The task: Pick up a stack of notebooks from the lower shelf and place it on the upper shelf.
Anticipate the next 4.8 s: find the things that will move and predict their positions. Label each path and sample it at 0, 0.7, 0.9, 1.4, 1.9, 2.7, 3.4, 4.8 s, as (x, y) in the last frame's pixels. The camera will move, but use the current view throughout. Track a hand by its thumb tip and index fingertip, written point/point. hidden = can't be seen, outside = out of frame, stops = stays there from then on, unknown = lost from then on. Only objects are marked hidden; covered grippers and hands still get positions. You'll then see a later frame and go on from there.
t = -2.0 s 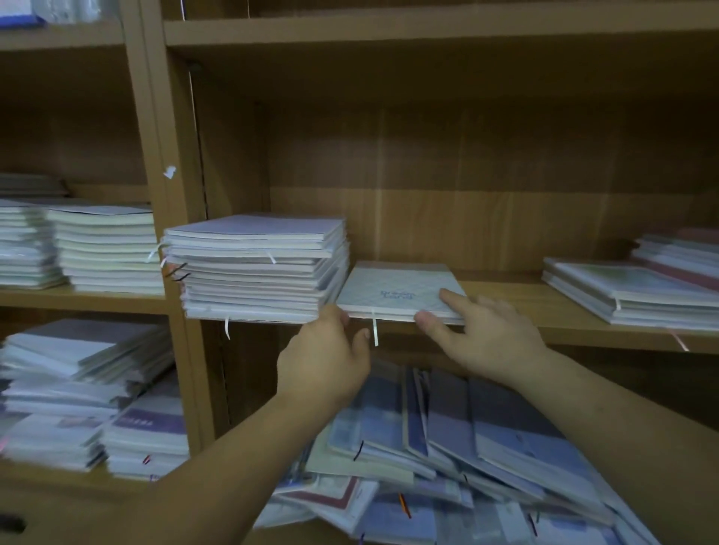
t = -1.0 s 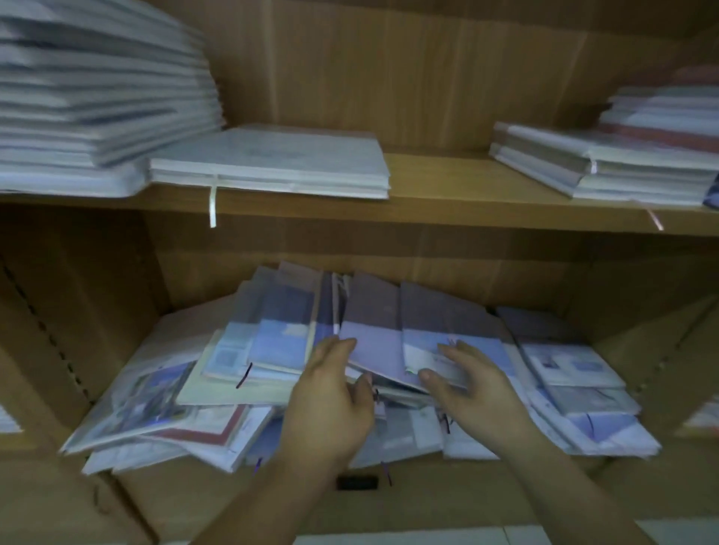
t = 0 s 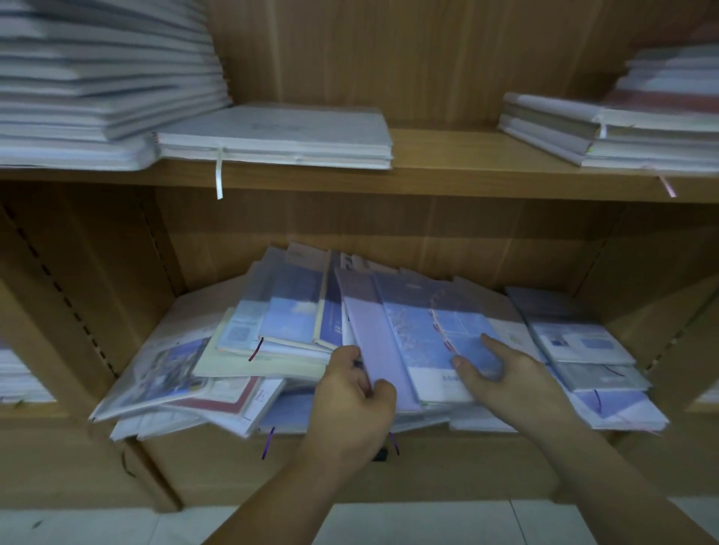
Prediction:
light blue Ferris wheel notebook stack: (425, 335) (420, 361) (429, 374) (432, 389) (466, 423) (267, 93) (290, 109) (290, 109)
pink-covered notebook stack: (376, 270) (376, 270) (376, 270) (376, 270) (376, 270) (376, 270) (376, 270) (398, 311)
left hand: (381, 380)/(372, 354) (400, 385)/(380, 371) (388, 385)/(375, 390) (359, 419)/(335, 424) (250, 495)/(240, 466) (157, 132)/(116, 104) (256, 264)/(270, 233) (336, 363)/(344, 334)
right hand: (455, 360)/(477, 336) (459, 387)/(474, 359) (470, 385)/(475, 351) (482, 401)/(495, 330) outside (339, 156)/(374, 112) (389, 169)/(421, 107) (397, 356)/(401, 321)

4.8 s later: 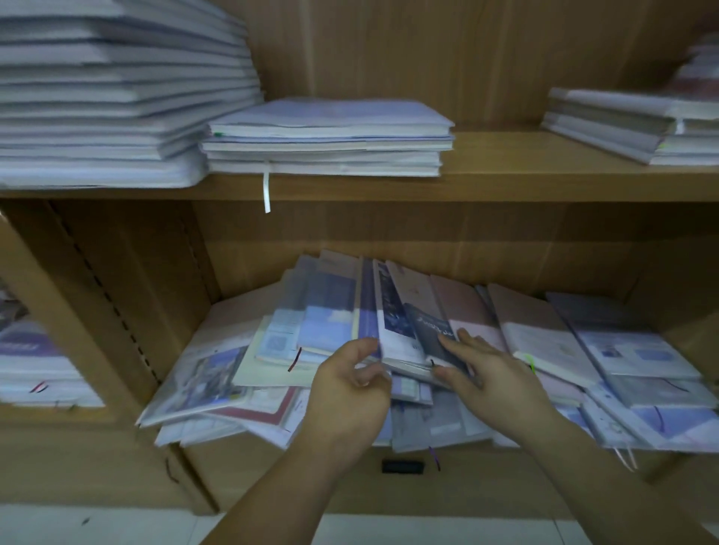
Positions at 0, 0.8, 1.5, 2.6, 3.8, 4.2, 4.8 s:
pink-covered notebook stack: (438, 320) (447, 324) (442, 371) (447, 385) (454, 490) (471, 432) (369, 76)
left hand: (376, 374)/(383, 345) (462, 338)/(418, 340) (405, 425)/(396, 390) (422, 449)/(405, 411) outside/(362, 482) outside/(130, 416) outside/(217, 70)
right hand: (438, 367)/(439, 330) (489, 389)/(475, 345) (448, 410)/(439, 395) (474, 424)/(496, 382) outside/(586, 422) unknown

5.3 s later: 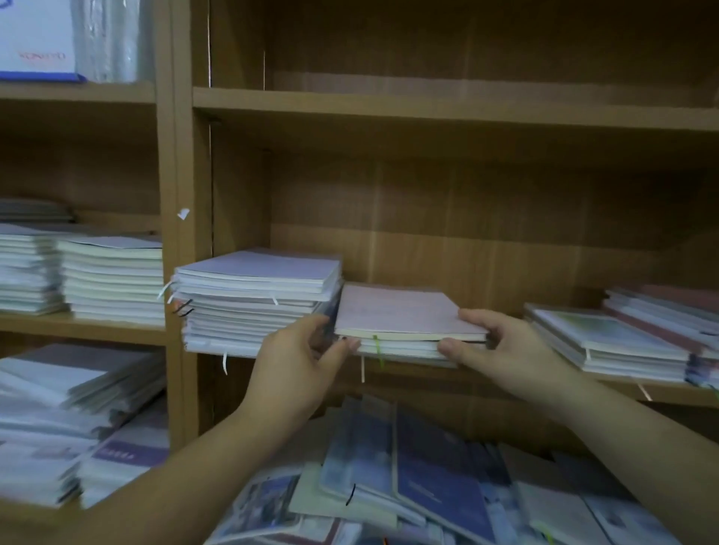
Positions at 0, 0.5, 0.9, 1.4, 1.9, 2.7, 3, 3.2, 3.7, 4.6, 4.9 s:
violet-blue notebook stack: (416, 461) (416, 461) (416, 461) (421, 454) (411, 455) (397, 471) (405, 475) (405, 477) (416, 486) (414, 532) (420, 541)
left hand: (353, 337)/(334, 318) (361, 380)/(364, 391) (403, 504)/(392, 476) (377, 483)/(356, 467) (387, 481)/(385, 481) (359, 504)/(363, 490) (360, 506)/(361, 479) (390, 491)/(368, 476) (409, 513)/(380, 486) outside/(347, 504) outside/(343, 512)
right hand: (439, 342)/(455, 310) (421, 332)/(435, 324) (456, 487)/(459, 472) (417, 503)/(422, 476) (409, 504)/(410, 475) (424, 491)/(421, 478) (422, 497)/(446, 471) (425, 502)/(448, 476) (446, 507)/(458, 487) outside/(452, 517) outside/(450, 505)

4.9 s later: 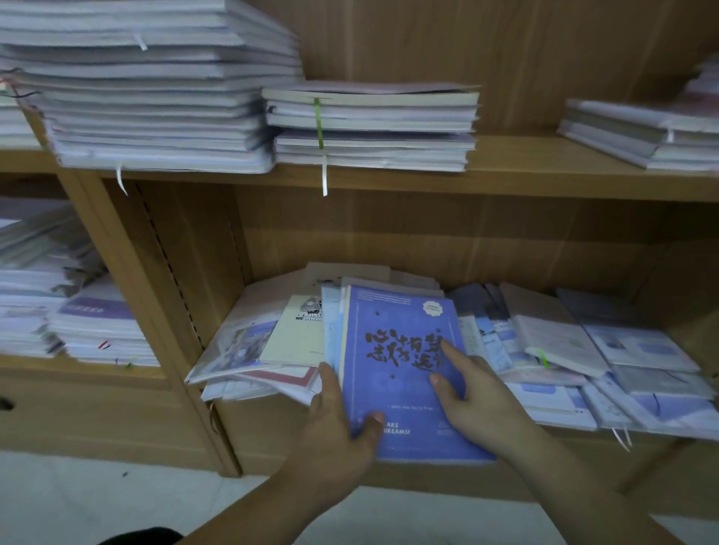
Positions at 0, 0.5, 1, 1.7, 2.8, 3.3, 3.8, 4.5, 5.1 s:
violet-blue notebook stack: (407, 371) (406, 369) (431, 417) (454, 25) (374, 51) (379, 74) stops
pale green cartoon notebook: (306, 320) (306, 320) (306, 320) (306, 320) (306, 320) (338, 316) (335, 321) (350, 318) (349, 321)
notebook with street photo cover: (247, 334) (247, 334) (247, 334) (247, 334) (247, 334) (247, 334) (247, 334) (263, 325) (271, 336)
left hand: (387, 394)/(324, 349) (362, 395)/(329, 349) (359, 482)/(326, 370) outside/(317, 15) (318, 170)/(312, 158) (319, 340)/(305, 329) (307, 346)/(300, 348) (298, 358)/(274, 349) (308, 392)/(295, 364)
right hand: (432, 375)/(442, 338) (458, 370)/(451, 334) (501, 435)/(499, 344) outside (436, 57)/(479, 24) (390, 350)/(390, 362) (356, 348)/(378, 328) (343, 390)/(348, 329) (351, 366)/(359, 337)

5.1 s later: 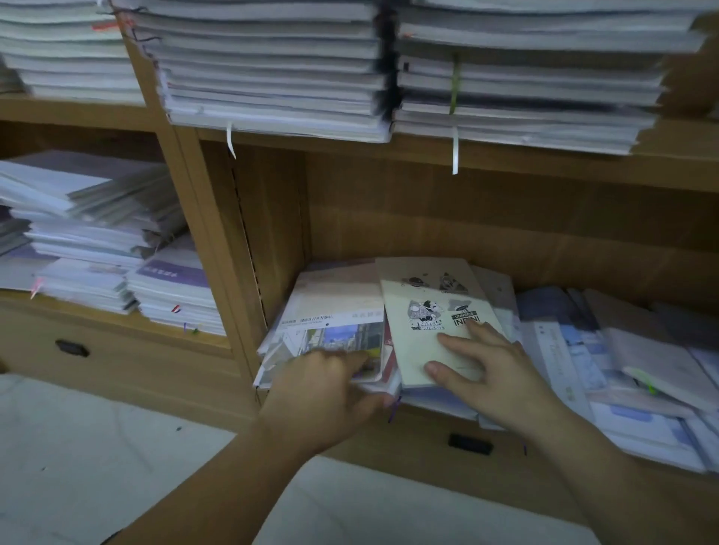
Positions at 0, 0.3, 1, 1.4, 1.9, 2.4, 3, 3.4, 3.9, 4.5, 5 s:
pale green cartoon notebook: (435, 317) (434, 320) (489, 315) (492, 303) hidden hidden hidden hidden hidden hidden hidden
notebook with street photo cover: (337, 320) (325, 317) (414, 323) (427, 323) (442, 324) (486, 354) outside outside outside outside outside
maroon-covered notebook stack: (388, 362) (388, 362) (388, 362) (388, 362) (388, 362) (388, 362) (388, 362) (388, 362) (388, 362) (388, 362) (315, 320)
left hand: (387, 387)/(369, 355) (310, 365)/(340, 321) (446, 384)/(463, 352) (405, 345)/(372, 356) (429, 341)/(420, 333) (445, 361)/(458, 338) (522, 493)/(633, 432) outside outside outside (381, 375)/(362, 331)
right hand: (436, 366)/(436, 334) (427, 368)/(435, 332) (470, 350)/(487, 323) (472, 343)/(490, 312) (483, 340)/(487, 317) (543, 364)/(541, 335) unknown

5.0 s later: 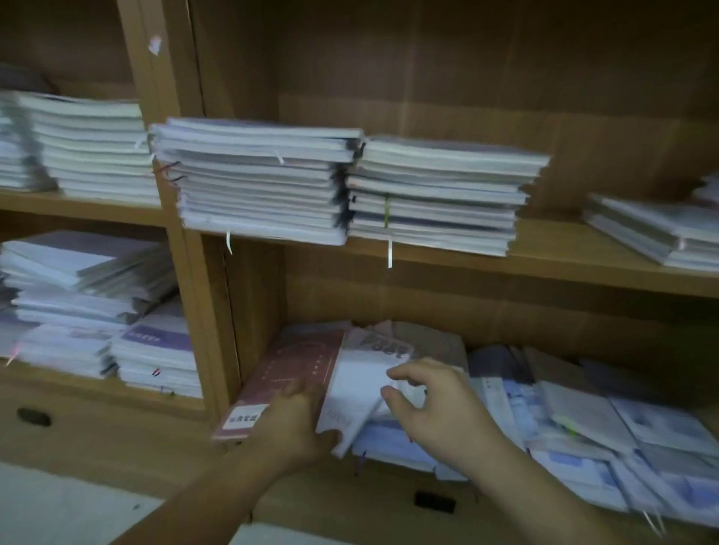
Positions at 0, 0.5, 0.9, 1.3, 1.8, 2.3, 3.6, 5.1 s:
maroon-covered notebook stack: (286, 380) (294, 379) (343, 386) (350, 385) (353, 395) (366, 407) (301, 114) (265, 105)
left hand: (343, 429)/(328, 389) (284, 416)/(305, 380) (327, 442)/(359, 399) (303, 403)/(291, 403) (328, 415)/(321, 397) (328, 427)/(332, 398) (177, 76)/(177, 63) (335, 448)/(318, 382)
right hand: (383, 383)/(383, 365) (355, 405)/(359, 390) (376, 372)/(369, 374) (357, 410)/(370, 382) (386, 408)/(384, 395) (410, 431)/(404, 409) (315, 86)/(356, 73) (355, 387)/(358, 380)

